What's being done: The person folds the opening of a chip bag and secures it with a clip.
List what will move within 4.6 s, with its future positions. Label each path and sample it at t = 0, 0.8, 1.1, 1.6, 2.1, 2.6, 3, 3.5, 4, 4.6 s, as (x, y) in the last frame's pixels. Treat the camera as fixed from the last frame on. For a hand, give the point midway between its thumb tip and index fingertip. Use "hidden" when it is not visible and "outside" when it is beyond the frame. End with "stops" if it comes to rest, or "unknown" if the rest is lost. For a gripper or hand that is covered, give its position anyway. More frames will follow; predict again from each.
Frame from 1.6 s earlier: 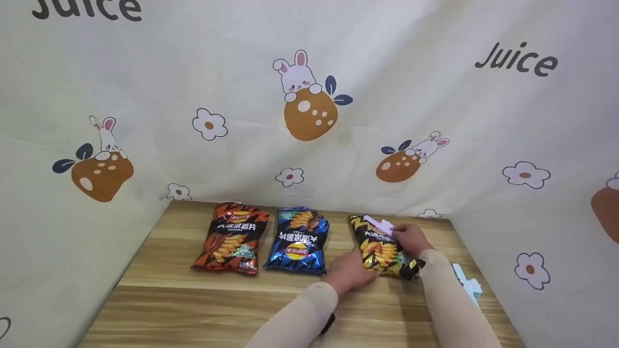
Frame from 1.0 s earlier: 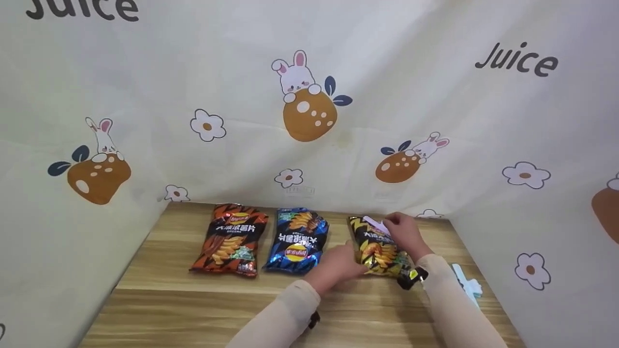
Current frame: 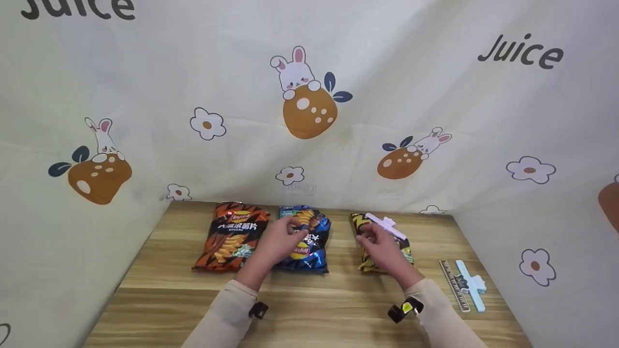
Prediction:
blue chip bag: (303, 239) (303, 239) (302, 239) (303, 240) (304, 239) (306, 239) (306, 236) (314, 229) (323, 228) (327, 229)
left hand: (300, 231) (282, 225) (281, 223) (280, 222) (280, 222) (288, 223) (291, 221) (299, 214) (308, 213) (312, 214)
right hand: (356, 237) (334, 236) (326, 235) (322, 234) (318, 232) (310, 232) (311, 230) (319, 226) (329, 227) (333, 229)

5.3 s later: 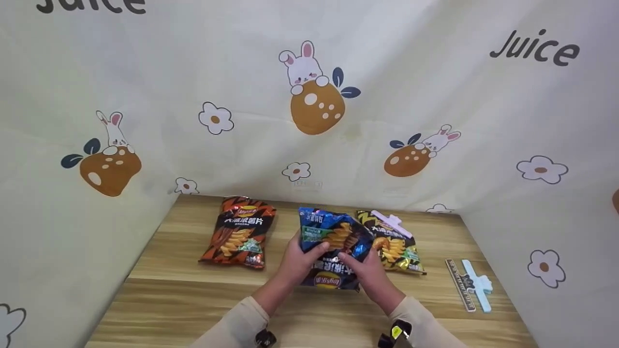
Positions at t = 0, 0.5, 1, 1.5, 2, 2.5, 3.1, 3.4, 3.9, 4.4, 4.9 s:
blue chip bag: (332, 248) (331, 261) stops
left hand: (321, 235) (324, 250) (324, 259) (325, 260) (325, 260) (322, 253) (335, 229) (343, 240) stops
right hand: (337, 248) (338, 258) (342, 263) (358, 258) (361, 263) stops

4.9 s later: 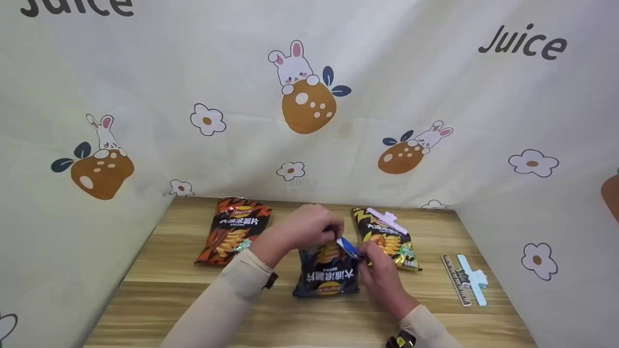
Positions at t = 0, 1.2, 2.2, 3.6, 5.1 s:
right hand: (356, 260) (343, 255) (345, 261) (356, 260) (458, 273)

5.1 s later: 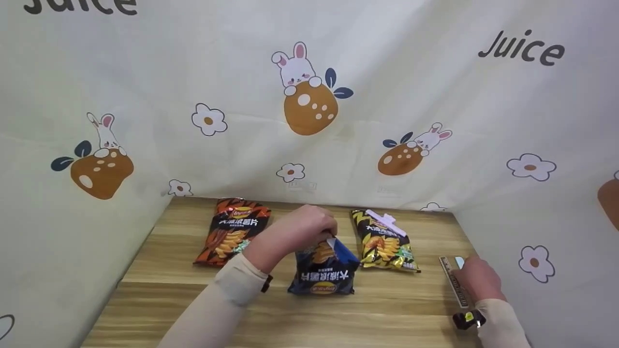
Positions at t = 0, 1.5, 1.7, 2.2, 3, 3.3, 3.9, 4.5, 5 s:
dark patterned bag clip: (454, 281) (447, 280) (444, 265) (421, 239) (383, 248) (361, 255) (352, 255) stops
right hand: (457, 276) (444, 275) (444, 263) (424, 240) (386, 250) (365, 257) (355, 258) stops

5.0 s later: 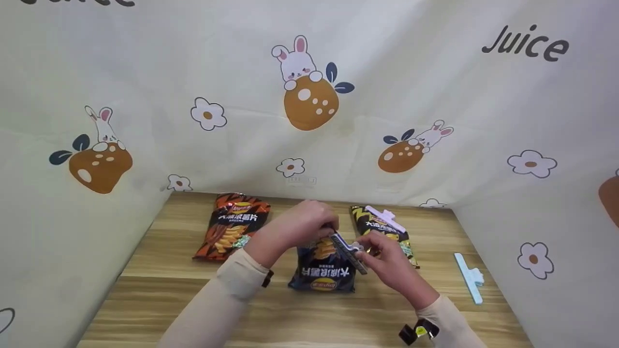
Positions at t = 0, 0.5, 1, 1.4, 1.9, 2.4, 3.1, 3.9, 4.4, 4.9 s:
dark patterned bag clip: (349, 251) (349, 251) (350, 251) (351, 251) (351, 251) (347, 246) (345, 242) (345, 239) (348, 237) (351, 233)
left hand: (331, 234) (321, 226) (314, 227) (312, 225) (310, 226) (311, 228) (311, 227) (314, 274) stops
right hand: (350, 252) (350, 253) (351, 252) (351, 251) (352, 252) (348, 245) (345, 240) (346, 236) (347, 236) (352, 231)

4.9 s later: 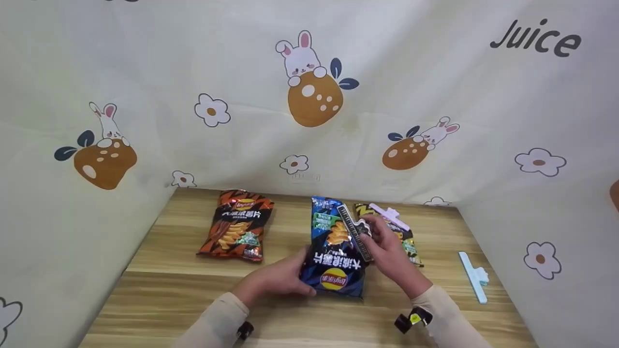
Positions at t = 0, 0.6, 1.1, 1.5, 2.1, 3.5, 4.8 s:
blue chip bag: (336, 248) (338, 241) (337, 236) (335, 233) (332, 218) (325, 226) (325, 229)
dark patterned bag clip: (355, 231) (359, 222) (356, 216) (352, 211) (345, 198) (333, 208) (333, 214)
left hand: (314, 271) (315, 265) (312, 259) (311, 254) (312, 238) (307, 250) (295, 235)
right hand: (355, 229) (358, 218) (356, 212) (350, 207) (343, 196) (334, 209) (345, 201)

